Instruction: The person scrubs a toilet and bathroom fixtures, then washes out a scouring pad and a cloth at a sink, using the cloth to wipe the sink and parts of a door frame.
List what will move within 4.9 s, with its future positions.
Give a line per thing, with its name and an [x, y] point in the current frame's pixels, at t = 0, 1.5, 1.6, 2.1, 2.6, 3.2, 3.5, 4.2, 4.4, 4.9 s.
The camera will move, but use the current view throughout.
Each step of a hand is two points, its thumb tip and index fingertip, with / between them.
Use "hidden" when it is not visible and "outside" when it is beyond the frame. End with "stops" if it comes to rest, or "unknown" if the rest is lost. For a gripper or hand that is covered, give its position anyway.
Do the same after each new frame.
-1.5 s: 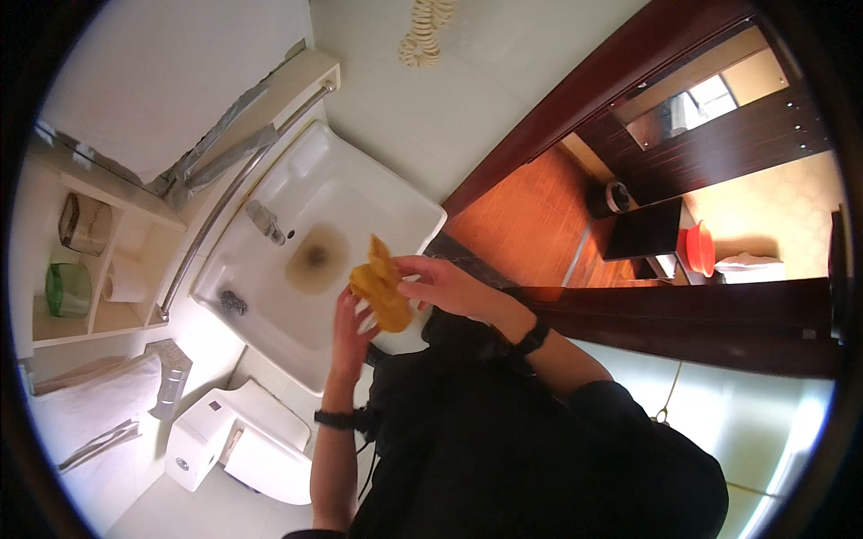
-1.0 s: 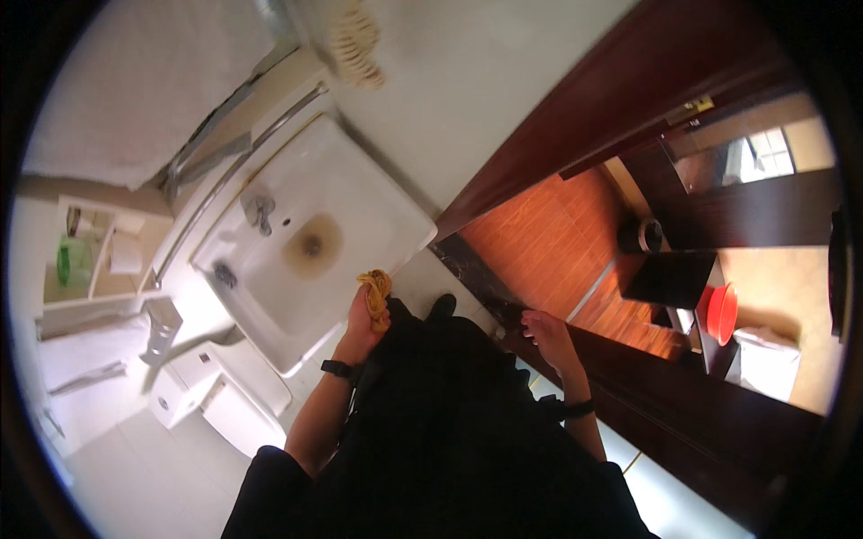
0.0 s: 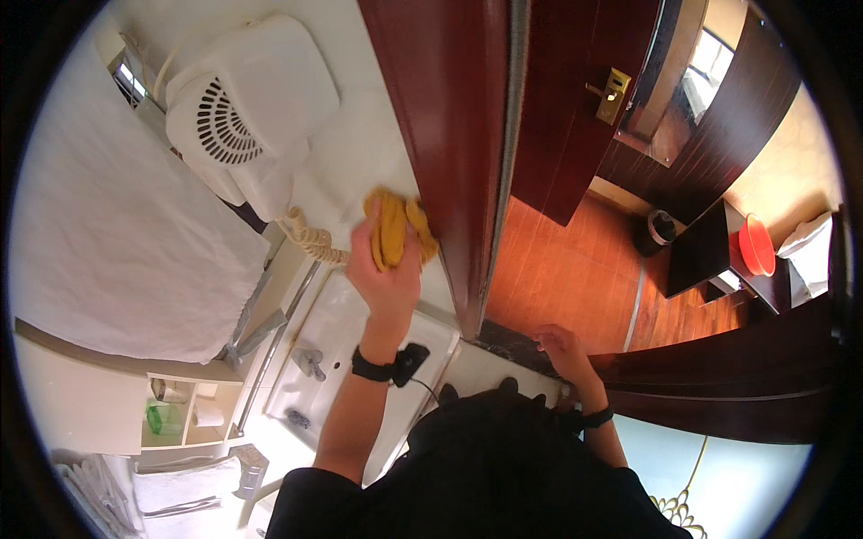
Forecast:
yellow cloth: [396, 226] [605, 337] [620, 339] [641, 267] [612, 163] [571, 152] [592, 168] [611, 246] [615, 288] [610, 370]
left hand: [406, 226]/[378, 204] [574, 338]/[578, 337] [540, 333]/[541, 333] [472, 378]/[471, 385] [517, 314]/[520, 321] [693, 285]/[695, 288] [697, 290]/[697, 288] [705, 322]/[698, 327] [689, 324]/[683, 328] [668, 350]/[666, 351]
right hand: [544, 336]/[537, 331] [621, 323]/[601, 323] [638, 322]/[617, 322] [653, 246]/[635, 253] [610, 144]/[599, 158] [554, 140]/[556, 153] [575, 153]/[575, 166] [596, 249]/[598, 255] [602, 297]/[608, 296] [612, 371]/[604, 373]

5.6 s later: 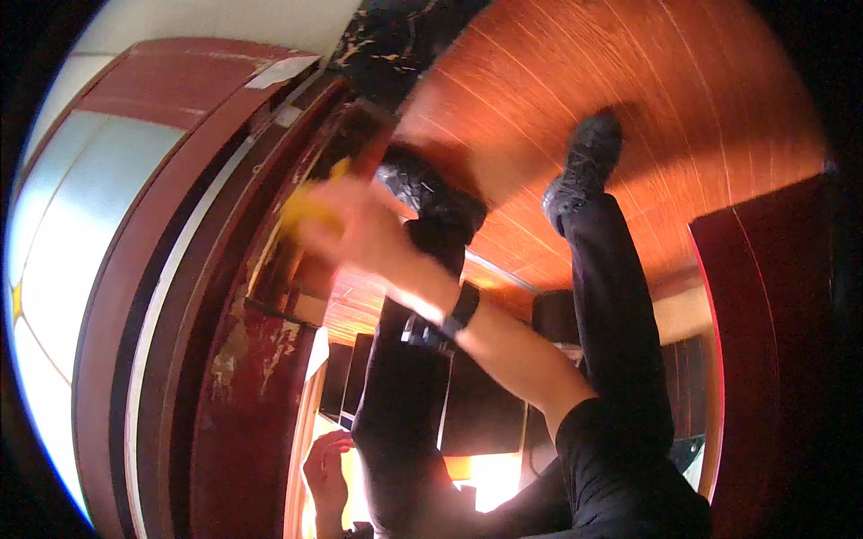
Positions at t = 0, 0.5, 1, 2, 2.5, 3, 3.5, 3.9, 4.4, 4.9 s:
yellow cloth: [310, 209] [384, 105] outside hidden hidden hidden hidden hidden hidden outside
left hand: [334, 444]/[342, 434] [318, 452]/[331, 440] outside unknown
right hand: [308, 229]/[307, 204] [392, 99]/[395, 93] outside unknown

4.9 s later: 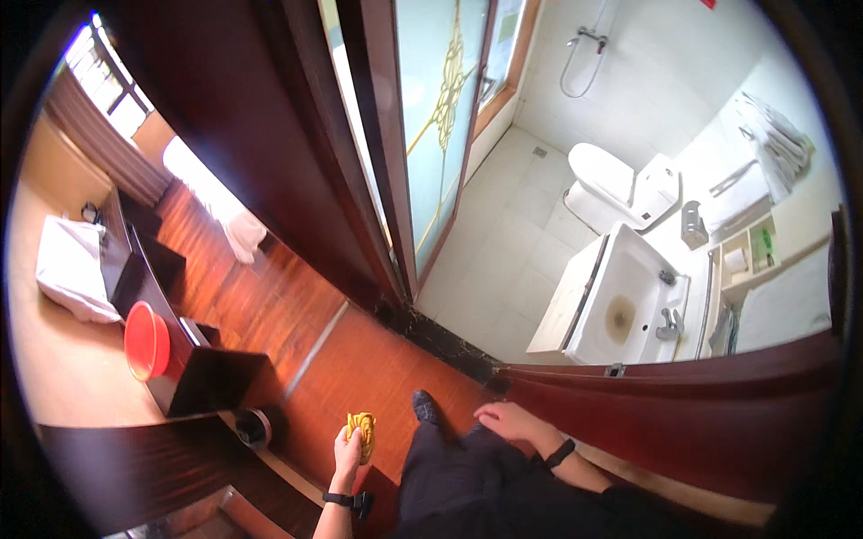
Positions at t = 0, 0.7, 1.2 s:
yellow cloth: [361, 435] [451, 218] [454, 180]
left hand: [358, 428]/[363, 425] [406, 262]/[399, 237] [405, 237]/[411, 243]
right hand: [481, 418]/[476, 414] [454, 205]/[451, 202] [458, 158]/[448, 175]

